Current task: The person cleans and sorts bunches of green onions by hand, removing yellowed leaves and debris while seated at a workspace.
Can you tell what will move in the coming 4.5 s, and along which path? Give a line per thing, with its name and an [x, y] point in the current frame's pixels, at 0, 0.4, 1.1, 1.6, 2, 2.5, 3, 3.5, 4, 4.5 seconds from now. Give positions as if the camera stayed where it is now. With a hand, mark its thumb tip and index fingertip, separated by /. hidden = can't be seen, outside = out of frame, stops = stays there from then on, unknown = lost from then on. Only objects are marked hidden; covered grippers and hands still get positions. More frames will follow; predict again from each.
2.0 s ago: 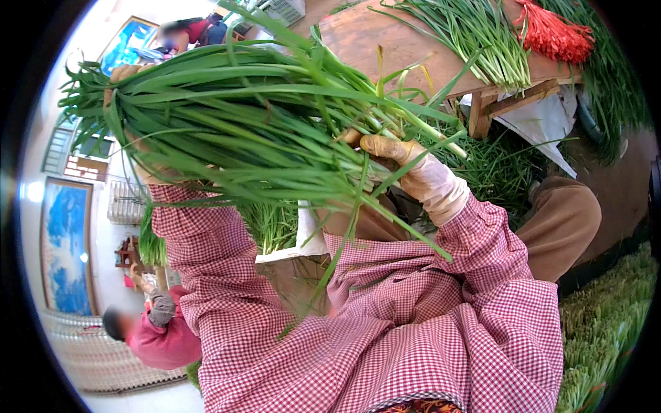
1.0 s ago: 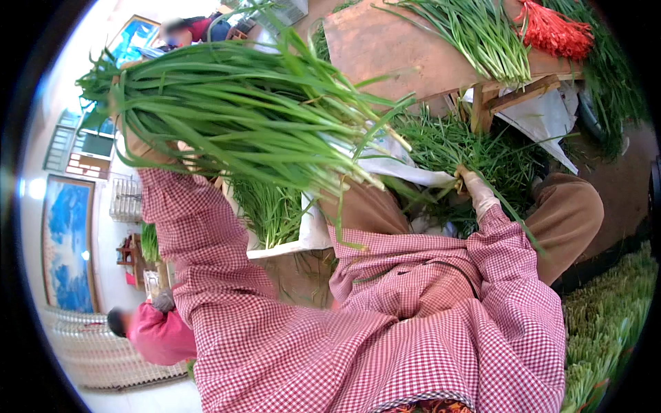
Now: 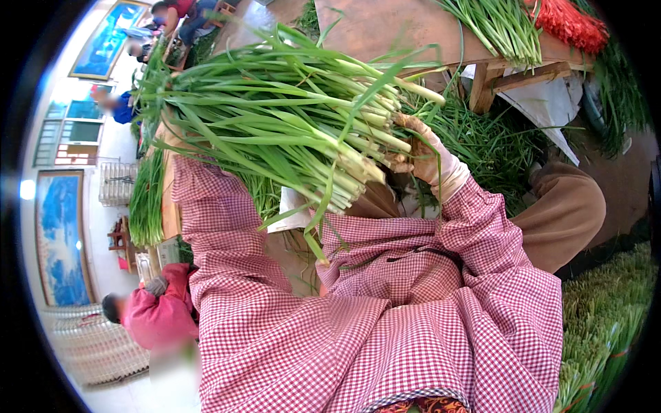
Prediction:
large bunch of green onions: [277, 116] [286, 154] [272, 156] [290, 178] [284, 188] [289, 191] [263, 177] [250, 152] [299, 167] [292, 167]
left hand: [157, 84]/[168, 72] [207, 150]/[215, 140] [197, 156]/[206, 141] [194, 179]/[196, 172] [186, 175]/[188, 176] [187, 166]/[188, 168] [175, 142]/[173, 134] [191, 112]/[204, 84] [203, 146]/[204, 143] [210, 168]/[213, 165]
right hand: [408, 116]/[375, 117] [407, 166]/[411, 189] [364, 156]/[350, 143] [453, 144]/[454, 117] [344, 124]/[338, 124] [423, 114]/[418, 116] [299, 118]/[298, 123] [256, 126]/[274, 117] [373, 128]/[376, 157] [443, 131]/[435, 135]

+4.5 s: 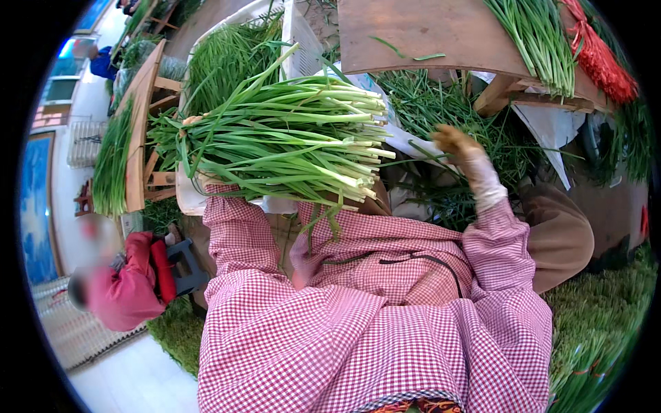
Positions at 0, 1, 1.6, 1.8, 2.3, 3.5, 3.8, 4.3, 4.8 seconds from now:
large bunch of green onions: [277, 139] [268, 139] [276, 135] [278, 133] [265, 114] [283, 106] stops
left hand: [183, 133]/[186, 129] [155, 140]/[157, 136] [165, 131]/[176, 114] [176, 134]/[188, 119] [165, 130]/[175, 115] [183, 113]/[193, 99] [200, 113]/[201, 105] [181, 121]/[192, 106] [182, 124]/[194, 108]
right hand: [455, 132]/[442, 132] [349, 136]/[340, 122] [396, 135]/[382, 142] [442, 132]/[428, 140] [381, 96]/[352, 100] [373, 142]/[373, 153] [483, 129]/[472, 138] [361, 139]/[359, 153] [392, 137]/[390, 131]

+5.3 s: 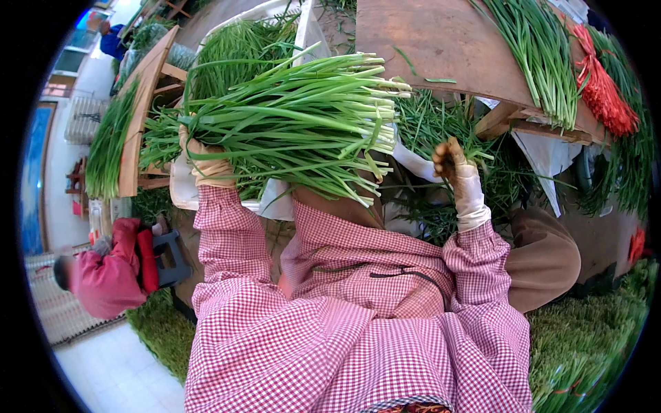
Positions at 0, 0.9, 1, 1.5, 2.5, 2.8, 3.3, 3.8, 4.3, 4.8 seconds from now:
large bunch of green onions: [284, 122] [283, 127] [284, 138] [277, 151] [280, 158] [277, 159] [256, 158] [268, 45] outside [411, 12]
left hand: [181, 126]/[197, 109] [189, 144]/[197, 126] [186, 149]/[196, 128] [149, 164]/[146, 154] [182, 143]/[179, 141] [184, 146]/[181, 147] [144, 159]/[142, 162] unknown
right hand: [455, 140]/[436, 153] [368, 144]/[360, 134] [361, 174]/[352, 151] [372, 173]/[358, 161] [380, 175]/[367, 184] [506, 158]/[498, 163] [438, 144]/[430, 163] [565, 94]/[550, 65] [529, 66]/[492, 51] [489, 54]/[497, 52]

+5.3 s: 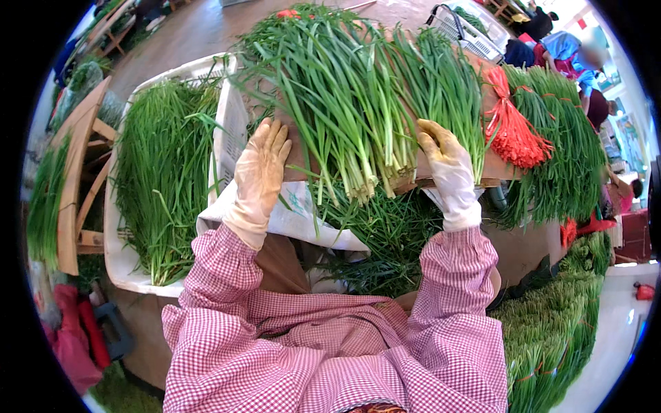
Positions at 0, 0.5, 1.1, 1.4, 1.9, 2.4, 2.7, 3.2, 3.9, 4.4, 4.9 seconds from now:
single green onion stalk: hidden hidden [422, 69] [434, 61] [352, 161] [342, 171] [346, 155] [310, 163] [443, 108] [491, 134] hidden
left hand: [257, 129]/[270, 120] [288, 146]/[288, 126] [262, 180]/[248, 146] [322, 199]/[317, 148] [378, 138]/[395, 111] [359, 138]/[380, 112] [387, 144]/[405, 116] [317, 124]/[349, 96] [453, 14]/[460, 23] [469, 54]/[458, 42] [393, 140]/[389, 134]
right hand: [424, 137]/[424, 124] [409, 107]/[419, 105] [439, 91]/[437, 84] [472, 89]/[476, 80] [412, 238]/[408, 216] [402, 216]/[390, 204] [401, 222]/[395, 203] [416, 236]/[409, 230] [452, 215]/[456, 215] [473, 180]/[478, 193] [407, 156]/[419, 156]

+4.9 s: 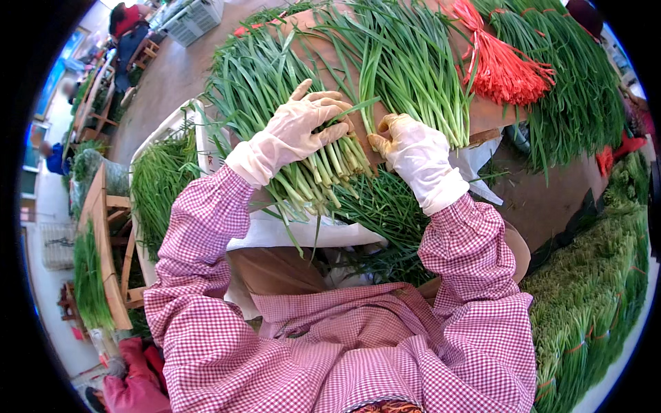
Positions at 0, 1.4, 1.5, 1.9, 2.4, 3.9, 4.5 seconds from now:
left hand: [346, 131]/[344, 124] [367, 108]/[379, 90] [366, 108]/[378, 91] [367, 106]/[380, 91] [369, 113]/[383, 104] [407, 120]/[424, 106] [197, 197]/[181, 167]
right hand: [373, 140]/[389, 135] [387, 104]/[390, 98] [397, 106]/[399, 99] [435, 185]/[436, 174] [396, 120]/[382, 136] [467, 96]/[471, 95] [468, 92]/[473, 91]

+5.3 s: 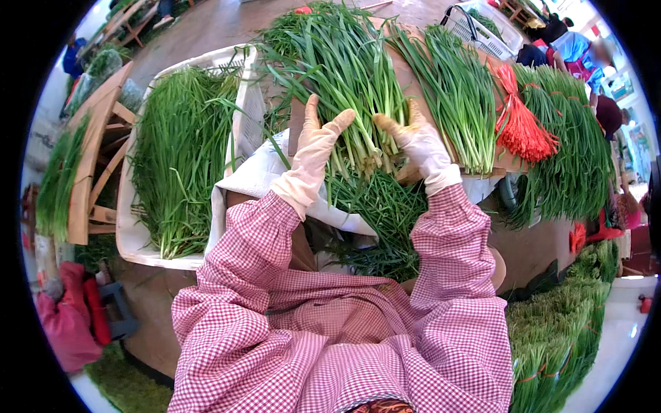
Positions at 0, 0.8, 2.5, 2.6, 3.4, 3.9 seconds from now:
large bunch of green onions: [346, 88] [342, 85] [365, 54] [366, 54] [390, 99] [390, 99]
small bunch of green onions: hidden [316, 87] [309, 88] [309, 87] [130, 141] [325, 165]
left hand: [350, 110]/[321, 96] [336, 111]/[291, 86] [316, 112]/[334, 115] [316, 112]/[335, 115] [133, 147]/[160, 95] [325, 216]/[348, 214]
right hand: [380, 120]/[412, 101] [398, 119]/[423, 101] [353, 123]/[373, 78] [353, 123]/[373, 78] [364, 102]/[383, 69] [380, 217]/[377, 209]

